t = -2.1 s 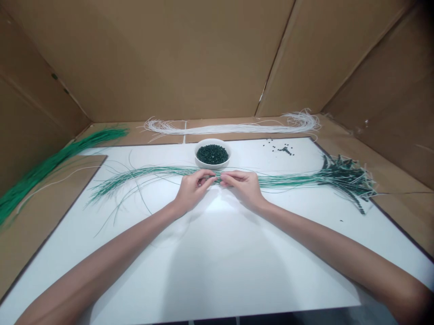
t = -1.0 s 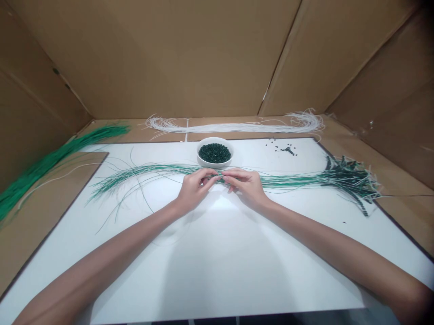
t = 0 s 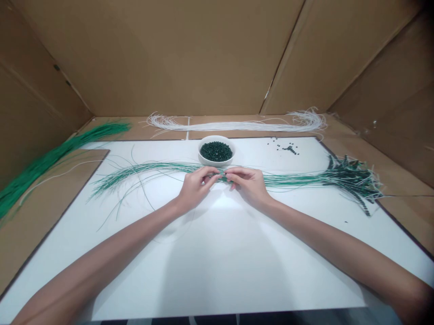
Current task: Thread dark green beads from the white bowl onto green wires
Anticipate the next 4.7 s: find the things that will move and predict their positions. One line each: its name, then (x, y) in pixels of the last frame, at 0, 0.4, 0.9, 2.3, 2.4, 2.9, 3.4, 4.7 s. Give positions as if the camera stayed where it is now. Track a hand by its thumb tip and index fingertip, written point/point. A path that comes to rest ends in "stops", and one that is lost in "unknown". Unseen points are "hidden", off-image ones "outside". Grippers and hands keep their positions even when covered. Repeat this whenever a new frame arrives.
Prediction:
left hand: (219, 177)/(219, 174) (219, 178)/(220, 175) (221, 178)/(221, 176) (208, 178)/(219, 168) (208, 178)/(218, 168) (210, 179)/(218, 166) (208, 177)/(217, 167) (201, 182)/(216, 167)
right hand: (228, 176)/(226, 173) (227, 176)/(226, 173) (227, 177)/(226, 171) (233, 172)/(231, 173) stops

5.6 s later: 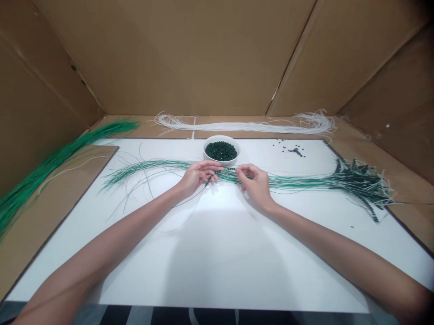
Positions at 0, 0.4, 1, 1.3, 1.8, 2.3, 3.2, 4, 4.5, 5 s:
beaded green and white strand: (224, 168) (224, 167) (223, 176) (222, 173) (213, 183) (211, 185) (212, 186) (227, 138) (252, 120) (227, 137)
left hand: (205, 181)/(220, 166) (208, 177)/(221, 167) (223, 177)/(223, 178) (222, 175)/(223, 173) (221, 174)/(221, 174) (222, 174)/(222, 175) (227, 172)/(225, 175) (211, 157)/(211, 166) (102, 128)/(102, 132) (145, 125)/(148, 114)
right hand: (236, 169)/(236, 172) (236, 171)/(235, 173) (232, 177)/(230, 178) (236, 171)/(233, 173) (236, 170)/(231, 170) (236, 171)/(231, 171) (237, 164)/(233, 168) (267, 109)/(261, 117) (285, 119)/(280, 122) (242, 127)/(240, 135)

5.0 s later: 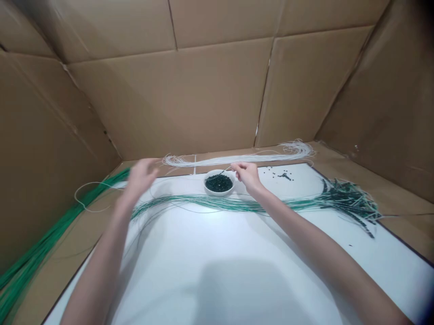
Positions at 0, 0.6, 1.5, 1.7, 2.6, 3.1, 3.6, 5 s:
beaded green and white strand: (221, 172) (213, 178) (209, 182) (209, 181) (206, 183) (211, 176) (208, 181) (207, 175)
left hand: (159, 171)/(160, 162) (212, 184)/(215, 188) (210, 184)/(213, 189) (211, 185)/(215, 187) (208, 181)/(210, 185) (210, 180)/(214, 175) (209, 182)/(207, 171) (196, 178)/(199, 179)
right hand: (232, 164)/(232, 170) (219, 171)/(219, 177) (212, 179)/(211, 184) (212, 179)/(212, 185) (212, 184)/(204, 181) (215, 179)/(210, 183) (213, 181)/(212, 181) (228, 166)/(226, 171)

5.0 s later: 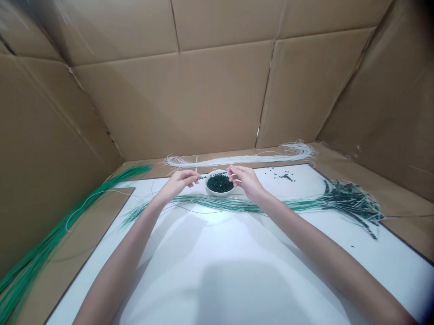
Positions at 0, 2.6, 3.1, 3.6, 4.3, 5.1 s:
beaded green and white strand: (209, 175) (239, 200) hidden hidden hidden hidden
right hand: (229, 166)/(228, 171) (335, 194)/(329, 193) (308, 180)/(305, 180) (207, 165)/(207, 164) (205, 157)/(204, 159) (189, 168)/(191, 166)

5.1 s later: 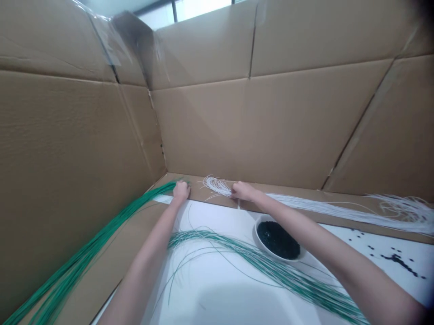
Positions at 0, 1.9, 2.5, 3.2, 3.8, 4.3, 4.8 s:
single white cord: hidden (223, 137) (212, 161) (218, 166) (221, 171) stops
single green wire: hidden (157, 157) (130, 225) (132, 222) (200, 182) (188, 183) (179, 186)
left hand: (190, 187)/(189, 189) (165, 136)/(167, 136) (210, 162)/(209, 164) (217, 167)/(215, 169) (206, 181)/(208, 181) (186, 187)/(188, 186) (175, 197)/(173, 197)
right hand: (232, 197)/(234, 195) (225, 142)/(223, 150) (209, 177)/(208, 185) (216, 169)/(211, 170) (236, 158)/(233, 162) unknown

